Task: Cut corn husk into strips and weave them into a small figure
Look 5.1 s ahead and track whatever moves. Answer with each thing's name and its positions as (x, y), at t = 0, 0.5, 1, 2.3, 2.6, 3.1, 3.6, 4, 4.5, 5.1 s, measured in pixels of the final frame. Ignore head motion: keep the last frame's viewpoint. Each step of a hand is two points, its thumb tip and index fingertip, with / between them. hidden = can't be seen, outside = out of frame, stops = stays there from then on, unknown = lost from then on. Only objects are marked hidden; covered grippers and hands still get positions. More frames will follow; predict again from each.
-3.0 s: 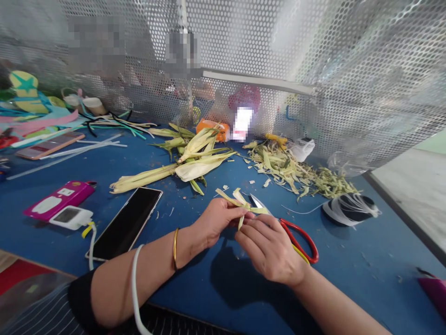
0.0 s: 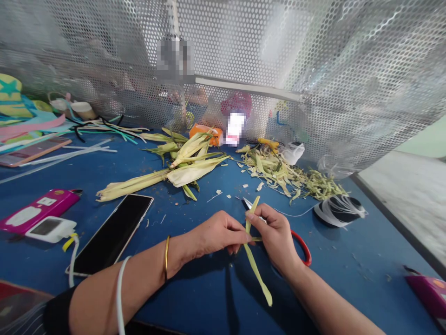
woven corn husk strips: (247, 238) (236, 211) (237, 209) (240, 209) (240, 213) (244, 226) (244, 235) (240, 232) (243, 220) (241, 214)
left hand: (255, 236)/(242, 251) (238, 202)/(240, 217) (243, 210)/(242, 214) (244, 212)/(243, 216) (244, 215)/(240, 220) (252, 222)/(244, 233) (252, 230)/(242, 245) (242, 226)/(237, 243) (242, 219)/(243, 228) (246, 219)/(241, 225)
right hand: (248, 212)/(253, 225) (250, 209)/(251, 212) (249, 226)/(236, 219) (248, 216)/(247, 221) (245, 221)/(248, 235) (247, 212)/(250, 220) (252, 209)/(252, 211) (253, 222)/(252, 226) (246, 229)/(241, 230) (239, 237)/(230, 234)

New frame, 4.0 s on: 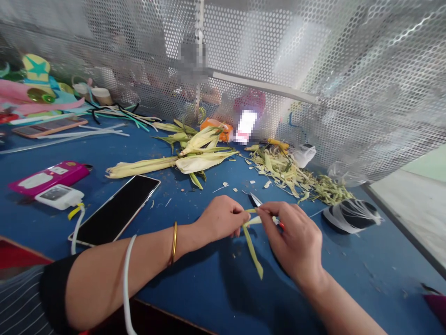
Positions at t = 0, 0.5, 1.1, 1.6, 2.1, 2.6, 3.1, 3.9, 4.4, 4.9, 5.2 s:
woven corn husk strips: (246, 221) (250, 208) (249, 203) (253, 205) (252, 205) (247, 201) (251, 207) (246, 201) (246, 200) (244, 189) (243, 193)
left hand: (247, 217)/(241, 233) (249, 207)/(249, 217) (253, 208)/(248, 214) (255, 210)/(261, 212) (259, 211)/(260, 212) (249, 203)/(248, 203) (254, 210)/(253, 211) (254, 203)/(248, 204) (248, 205)/(248, 204) (245, 194)/(244, 192) (244, 197)/(242, 195)
right hand: (261, 210)/(259, 215) (253, 217)/(248, 218) (244, 225)/(235, 222) (256, 204)/(256, 214) (251, 205)/(255, 217) (260, 218)/(241, 210) (258, 205)/(260, 215) (254, 209)/(252, 207) (252, 219)/(242, 215) (285, 195)/(281, 186) (268, 203)/(265, 202)

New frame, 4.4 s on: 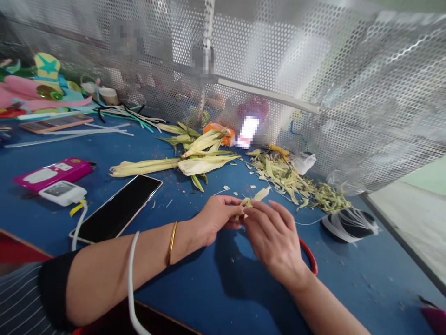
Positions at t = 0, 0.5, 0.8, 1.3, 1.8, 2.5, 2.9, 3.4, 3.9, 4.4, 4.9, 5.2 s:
woven corn husk strips: (247, 204) (245, 193) (244, 197) (250, 209) (251, 210) (251, 212) (252, 214) (253, 216) (251, 215) (252, 217) (251, 217) (251, 213)
left hand: (248, 209)/(248, 208) (246, 198)/(245, 196) (245, 201)/(243, 199) (251, 212)/(247, 209) (252, 214)/(247, 210) (250, 216)/(246, 214) (248, 217)/(245, 214) (248, 218)/(246, 217) (245, 215)/(244, 213) (250, 219)/(248, 216) (248, 219)/(248, 217) (251, 218)/(250, 214)
right hand: (252, 223)/(243, 219) (285, 201)/(282, 192) (269, 208)/(266, 207) (254, 213)/(256, 217) (254, 212)/(255, 218) (253, 216)/(256, 222) (254, 217)/(256, 222) (253, 219)/(255, 223) (250, 215)/(254, 219) (252, 219)/(255, 224) (251, 216)/(255, 218) (254, 217)/(261, 209)

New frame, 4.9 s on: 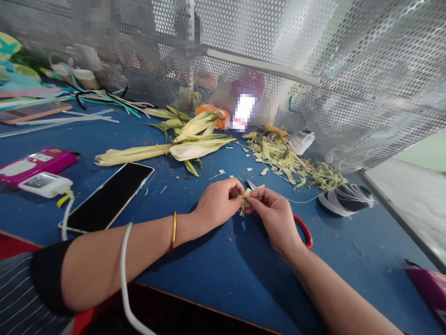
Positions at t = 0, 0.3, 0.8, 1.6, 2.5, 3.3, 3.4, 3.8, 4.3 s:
woven corn husk strips: (246, 198) (246, 194) (247, 198) (248, 198) (257, 223) (248, 202) (244, 191) (241, 187) (243, 191)
left hand: (243, 201)/(243, 198) (246, 200)/(246, 196) (248, 201)/(250, 201) (249, 204)/(253, 205) (260, 232)/(258, 237) (262, 210)/(253, 217) (256, 198)/(249, 207) (250, 191)/(242, 202) (253, 187)/(247, 200)
right hand: (246, 197)/(250, 199) (249, 198)/(256, 190) (252, 195)/(256, 190) (256, 194)/(252, 196) (260, 190)/(266, 201) (271, 181)/(269, 187) (262, 187)/(264, 197) (247, 202)/(258, 221) (245, 207)/(238, 205)

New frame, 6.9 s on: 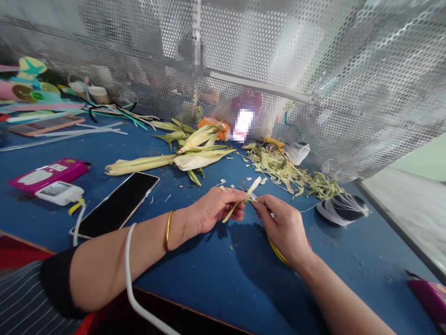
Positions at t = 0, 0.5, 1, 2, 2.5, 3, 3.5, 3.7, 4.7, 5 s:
woven corn husk strips: (247, 196) (245, 201) (255, 226) (249, 200) (250, 202) (246, 198) (249, 199) (249, 201) (251, 220) (251, 205)
left hand: (252, 195)/(247, 203) (251, 201)/(249, 207) (261, 230)/(251, 238) (256, 207)/(257, 209) (255, 209)/(257, 208) (255, 205)/(252, 202) (250, 202)/(249, 203) (252, 195)/(249, 207) (258, 228)/(246, 238) (257, 206)/(253, 215)
right hand: (255, 203)/(255, 213) (253, 214)/(254, 226) (250, 208)/(257, 217) (246, 221)/(239, 223) (246, 227)/(240, 234) (251, 208)/(252, 220) (254, 207)/(259, 225) (258, 197)/(258, 216) (252, 207)/(254, 217) (261, 204)/(256, 198)

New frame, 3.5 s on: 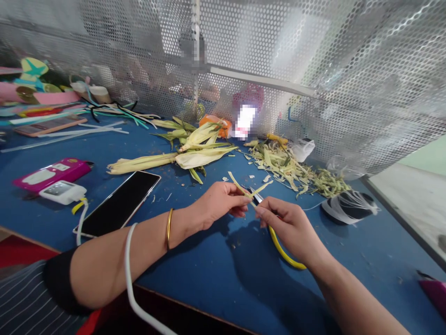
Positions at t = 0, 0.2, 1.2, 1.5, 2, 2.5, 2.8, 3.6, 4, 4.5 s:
woven corn husk strips: (251, 197) (251, 199) (254, 218) (253, 203) (249, 198) (246, 193) (245, 194) (238, 188) (247, 195) (239, 200)
left hand: (253, 200)/(252, 201) (255, 193)/(251, 205) (261, 227)/(249, 237) (259, 204)/(255, 214) (258, 209)/(256, 207) (252, 201)/(252, 202) (254, 196)/(251, 200) (245, 188)/(243, 186) (247, 195)/(250, 188) (248, 197)/(246, 200)
right hand: (257, 205)/(262, 223) (261, 195)/(261, 214) (255, 205)/(257, 215) (264, 202)/(259, 196) (247, 224)/(242, 229) (254, 211)/(250, 197) (258, 202)/(257, 210) (263, 208)/(256, 197) (248, 201)/(241, 201) (259, 208)/(248, 214)

